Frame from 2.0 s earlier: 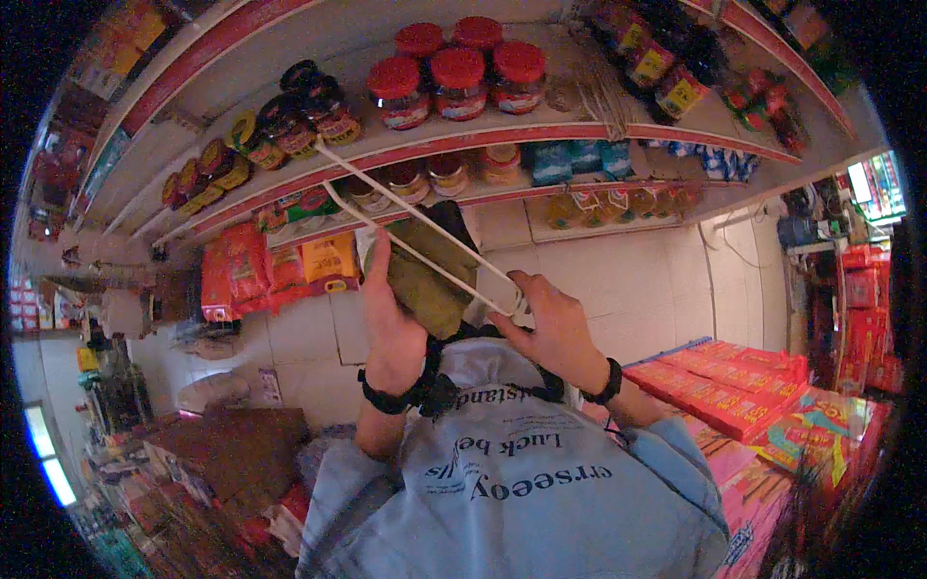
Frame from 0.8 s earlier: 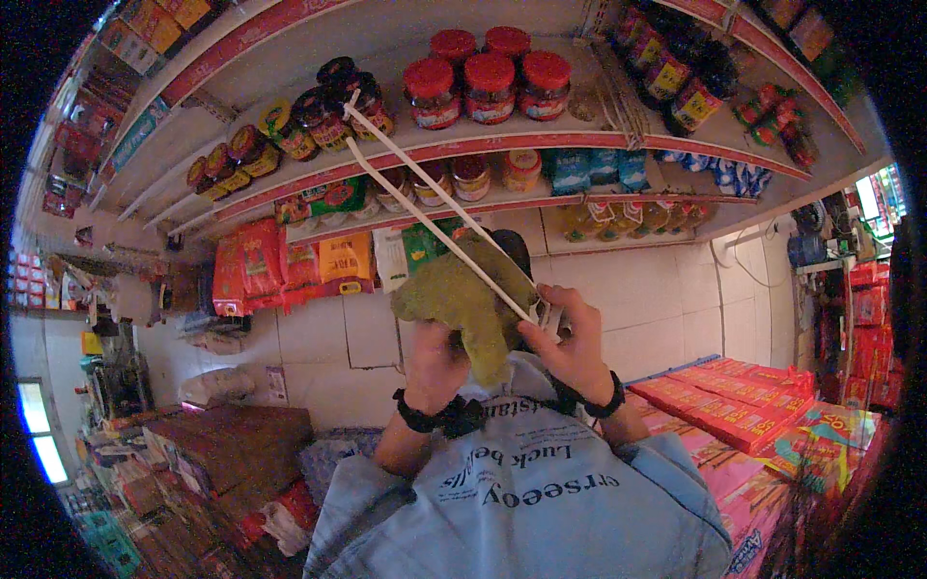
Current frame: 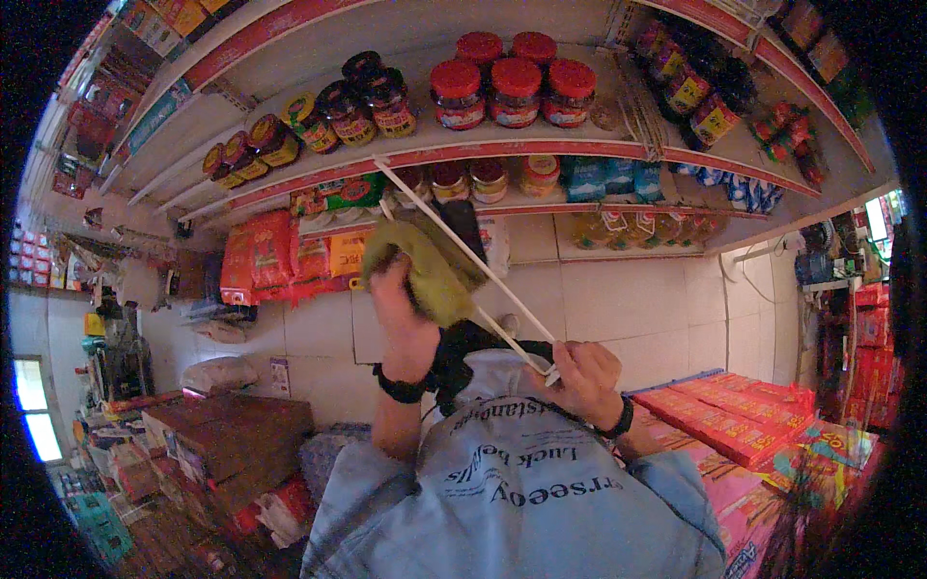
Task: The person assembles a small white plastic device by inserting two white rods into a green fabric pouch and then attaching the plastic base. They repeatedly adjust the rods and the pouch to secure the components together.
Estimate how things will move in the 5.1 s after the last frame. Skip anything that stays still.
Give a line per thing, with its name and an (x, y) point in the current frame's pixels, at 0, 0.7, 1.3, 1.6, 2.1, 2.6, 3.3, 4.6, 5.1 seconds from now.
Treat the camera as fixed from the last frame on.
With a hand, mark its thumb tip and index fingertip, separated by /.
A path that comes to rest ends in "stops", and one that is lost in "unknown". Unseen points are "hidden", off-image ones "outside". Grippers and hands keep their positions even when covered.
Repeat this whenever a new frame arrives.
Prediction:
green cloth: (426, 268) (436, 278) (403, 249) (415, 231) (431, 261) (412, 224) (382, 236) (494, 312) (508, 291)
white two-pronged display hook: (474, 282) (438, 246) (472, 270) (486, 266) (471, 257) (483, 257) (450, 266) (542, 300) (554, 292)
left hand: (435, 275)/(413, 247) (441, 279)/(428, 257) (368, 235)/(377, 210) (383, 214)/(395, 192) (406, 251)/(408, 226) (390, 206)/(390, 196) (354, 219)/(357, 204) (497, 329)/(509, 298) (513, 298)/(524, 267)
right hand: (534, 364)/(556, 342) (530, 331)/(542, 302) (532, 365)/(555, 326) (545, 370)/(570, 323) (530, 351)/(555, 310) (569, 339)/(580, 317) (538, 333)/(552, 309) (635, 170)/(614, 247) (626, 163)/(615, 236)

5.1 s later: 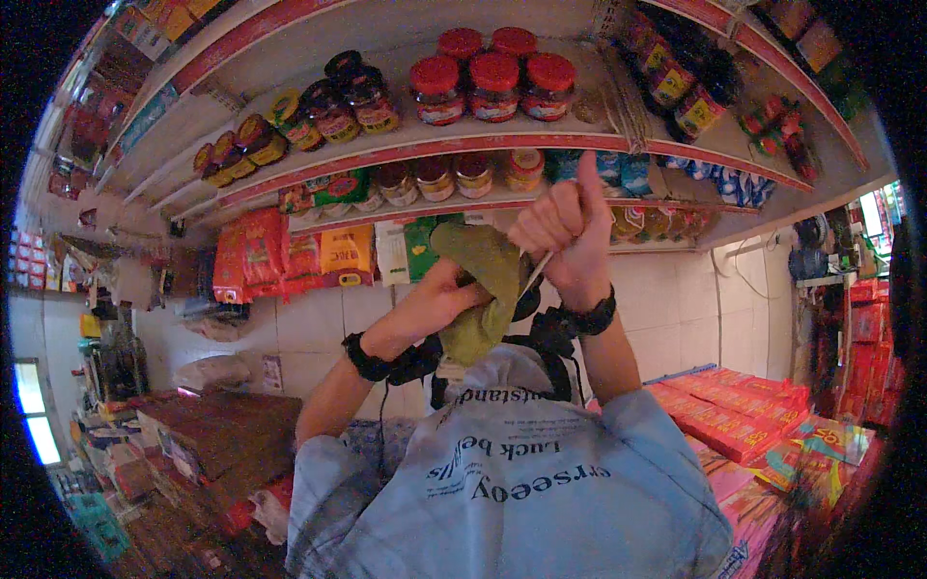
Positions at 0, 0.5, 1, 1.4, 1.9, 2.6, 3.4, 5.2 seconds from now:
green cloth: (485, 282) (478, 319) (482, 311) (480, 316) (491, 298) (501, 282) (395, 263) (365, 235)
white two-pronged display hook: (527, 282) (534, 289) (535, 290) (520, 295) (540, 288) (559, 284) (365, 194) (296, 167)
left hand: (490, 289)/(501, 258) (469, 335)/(493, 295) (478, 323)/(501, 299) (481, 317)/(500, 286) (491, 303)/(507, 280) (501, 292)/(521, 274) (392, 275)/(384, 243) (373, 237)/(364, 216)
right hand: (600, 152)/(589, 226) (646, 138)/(638, 201) (649, 130)/(641, 190) (597, 141)/(595, 202) (620, 141)/(614, 211) (642, 167)/(615, 245) (487, 257)/(474, 270) (383, 226)/(403, 191)

